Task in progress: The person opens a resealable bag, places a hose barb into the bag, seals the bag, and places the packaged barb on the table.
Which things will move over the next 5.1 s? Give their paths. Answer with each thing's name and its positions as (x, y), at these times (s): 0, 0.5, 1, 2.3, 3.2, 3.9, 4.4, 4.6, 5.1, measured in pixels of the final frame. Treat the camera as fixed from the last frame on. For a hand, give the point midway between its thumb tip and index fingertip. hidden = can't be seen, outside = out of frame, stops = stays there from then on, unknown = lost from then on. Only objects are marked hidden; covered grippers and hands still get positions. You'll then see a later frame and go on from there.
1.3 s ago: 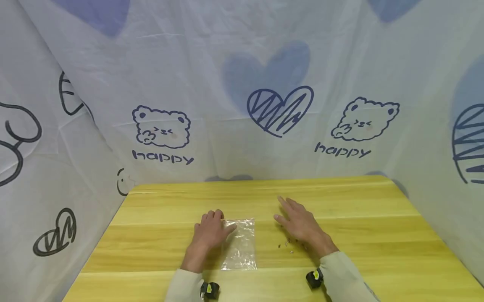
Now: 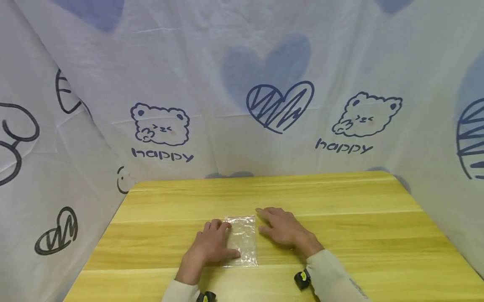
left hand: (234, 235) (235, 240) (238, 241) (239, 242) (242, 236) (252, 226) (254, 229) stops
right hand: (256, 214) (250, 219) (252, 224) (256, 218) (258, 223) (253, 228) stops

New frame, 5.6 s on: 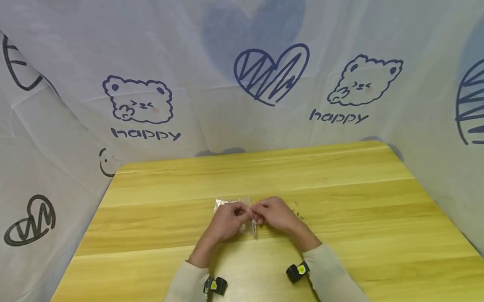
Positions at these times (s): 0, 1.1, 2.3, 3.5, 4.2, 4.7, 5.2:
left hand: (250, 211) (250, 214) (237, 208) (248, 214) (250, 212) (244, 212) (244, 212)
right hand: (251, 208) (251, 209) (261, 205) (257, 208) (257, 207) (258, 204) (256, 211)

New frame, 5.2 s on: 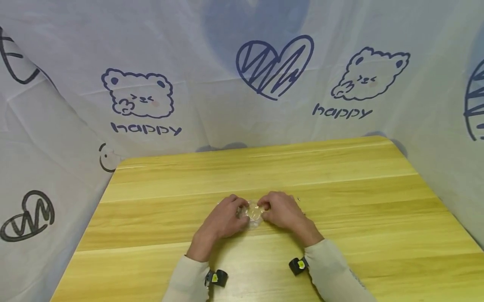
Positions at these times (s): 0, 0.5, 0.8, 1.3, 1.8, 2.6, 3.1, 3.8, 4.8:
small metal hose barb: (298, 199) (298, 199) (298, 199) hidden hidden (298, 199) (295, 198) (268, 203) (259, 207)
right hand: (258, 207) (258, 206) (258, 207) (283, 191) (294, 194) (293, 197) (291, 197) (266, 201) (257, 204)

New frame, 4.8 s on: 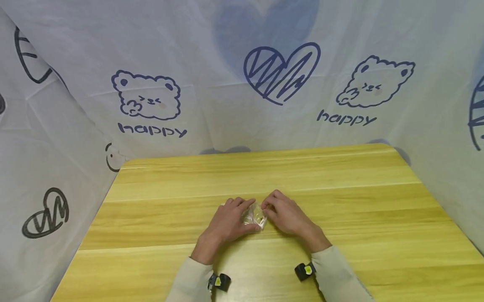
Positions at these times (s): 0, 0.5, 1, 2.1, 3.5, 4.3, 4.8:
small metal hose barb: hidden hidden hidden (307, 219) (266, 210) (263, 208) hidden
right hand: (261, 207) (283, 196) (296, 201) (301, 215) (264, 207) (261, 205) (277, 198)

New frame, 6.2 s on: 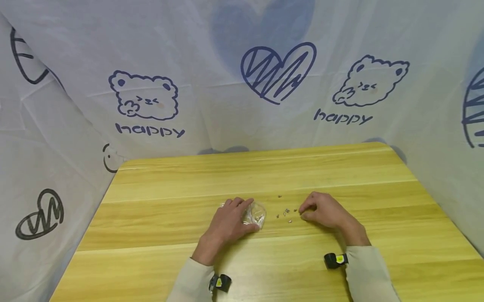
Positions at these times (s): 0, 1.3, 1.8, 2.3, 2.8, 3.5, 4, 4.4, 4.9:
small metal hose barb: (300, 213) (286, 205) (267, 208) (259, 209) hidden hidden hidden hidden hidden
right hand: (296, 211) (282, 203) (265, 207) (258, 207) (271, 201) (290, 201) (293, 206) stops

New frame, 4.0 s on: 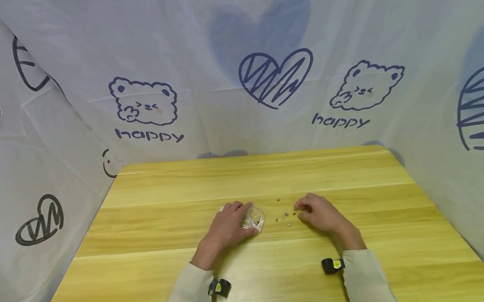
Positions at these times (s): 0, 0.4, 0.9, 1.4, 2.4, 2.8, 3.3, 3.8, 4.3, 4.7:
small metal hose barb: (294, 214) (293, 214) (293, 212) (274, 212) (258, 215) (258, 216) hidden hidden hidden hidden
right hand: (292, 209) (290, 212) (289, 210) (271, 211) (256, 213) (258, 213) (273, 204) (282, 201) stops

